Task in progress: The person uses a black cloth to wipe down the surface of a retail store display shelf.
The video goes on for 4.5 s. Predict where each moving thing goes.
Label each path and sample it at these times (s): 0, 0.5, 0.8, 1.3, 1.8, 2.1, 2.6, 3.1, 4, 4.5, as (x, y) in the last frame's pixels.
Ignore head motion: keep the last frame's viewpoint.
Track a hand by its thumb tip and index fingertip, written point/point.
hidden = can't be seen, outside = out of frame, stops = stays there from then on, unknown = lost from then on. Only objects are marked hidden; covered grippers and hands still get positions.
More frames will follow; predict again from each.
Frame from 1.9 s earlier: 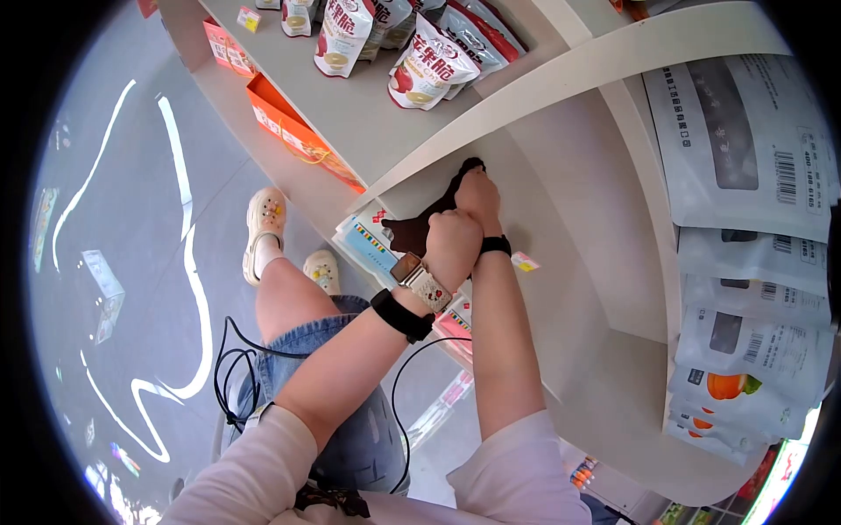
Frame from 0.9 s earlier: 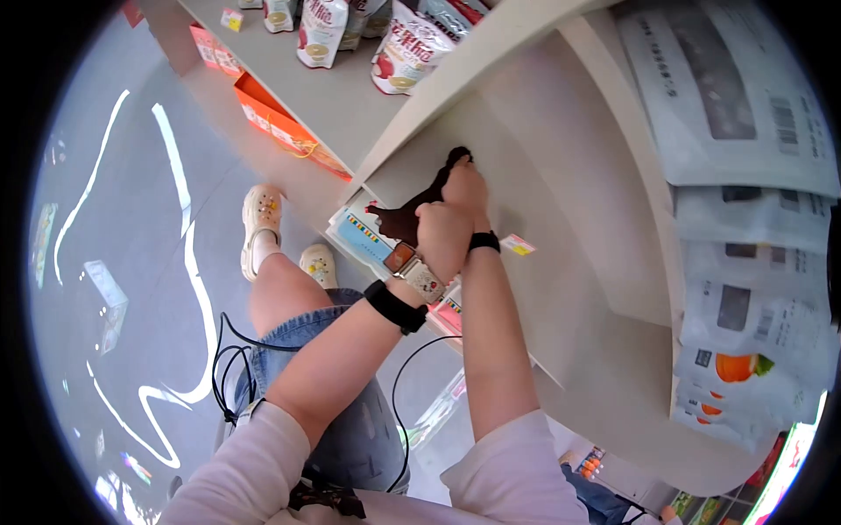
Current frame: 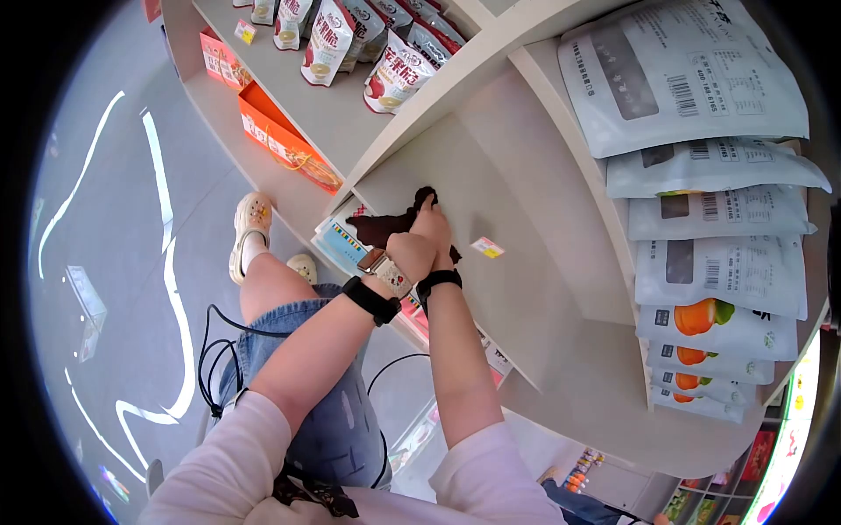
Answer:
dark cleaning cloth: (401, 226) (405, 202) (409, 196) (398, 187) (420, 223) (377, 216) (371, 205) (382, 212) (377, 210) (362, 207)
left hand: (419, 257)/(413, 262) (427, 225)/(423, 227) (429, 212)/(426, 210) (422, 216)/(417, 215) (408, 216)/(407, 209) (405, 204)/(402, 199) (408, 199)/(402, 191) (399, 215)/(396, 209) (406, 203)/(404, 197) (405, 200)/(400, 187)
right hand: (420, 218)/(435, 195) (431, 179)/(445, 162) (438, 150)/(441, 144) (412, 174)/(415, 150) (383, 216)/(392, 190) (382, 209)/(390, 183) (386, 202)/(392, 176) (384, 215)/(390, 187) (380, 205)/(386, 179) (379, 201)/(385, 174)

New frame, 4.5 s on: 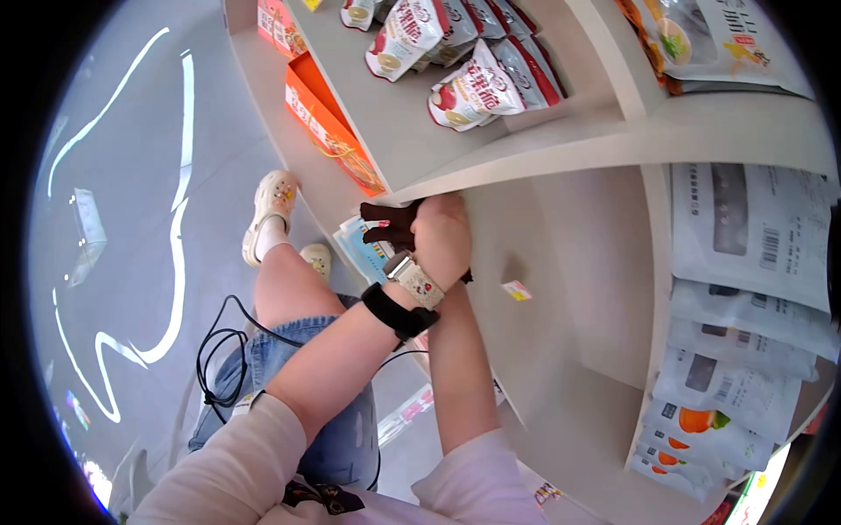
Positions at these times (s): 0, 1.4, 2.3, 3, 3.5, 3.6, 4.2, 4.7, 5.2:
dark cleaning cloth: (405, 226) (440, 229) (419, 224) (432, 225) (442, 226) stops
left hand: (456, 234)/(453, 219) (534, 261)/(525, 256) (524, 279)/(517, 271) (513, 272)/(506, 248) (513, 276)/(508, 266) (515, 270)/(506, 266) (515, 276)/(510, 275) stops
right hand: (424, 223)/(436, 196) (460, 211)/(484, 195) (445, 184)/(467, 173) unknown

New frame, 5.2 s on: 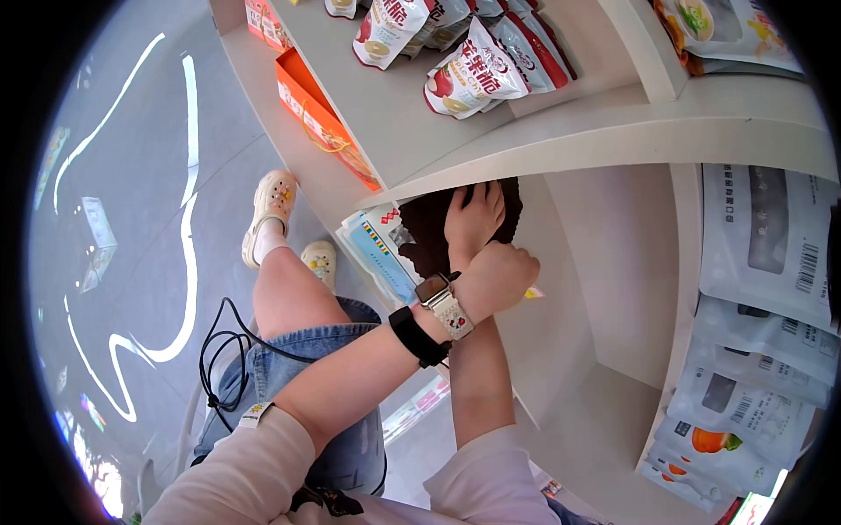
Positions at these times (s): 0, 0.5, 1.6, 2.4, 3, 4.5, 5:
left hand: (521, 278)/(512, 276) (519, 279)/(511, 278) (517, 284)/(511, 282) (516, 283)/(511, 282) (515, 285)/(512, 283) (552, 275)/(551, 265) (521, 164)/(511, 133)

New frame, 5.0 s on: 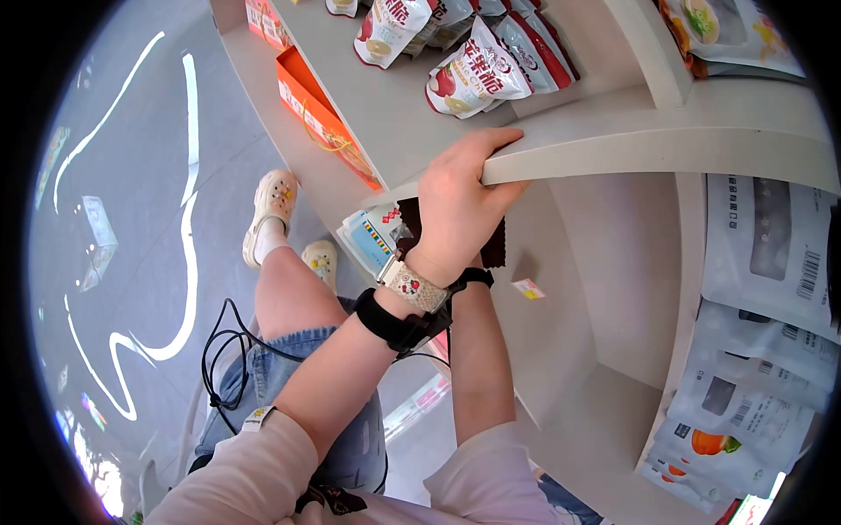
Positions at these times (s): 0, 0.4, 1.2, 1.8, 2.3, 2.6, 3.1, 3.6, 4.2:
dark cleaning cloth: (453, 232) (453, 233) (453, 232) (452, 231) (454, 232) (453, 230) (451, 228) (452, 228) (472, 221)
right hand: (455, 177)/(478, 161) (454, 176)/(481, 161) (451, 176)/(481, 159) (451, 177)/(483, 158) (456, 178)/(491, 162) (456, 174)/(488, 161) (450, 174)/(486, 156) (445, 177)/(483, 155) (434, 195)/(468, 169)

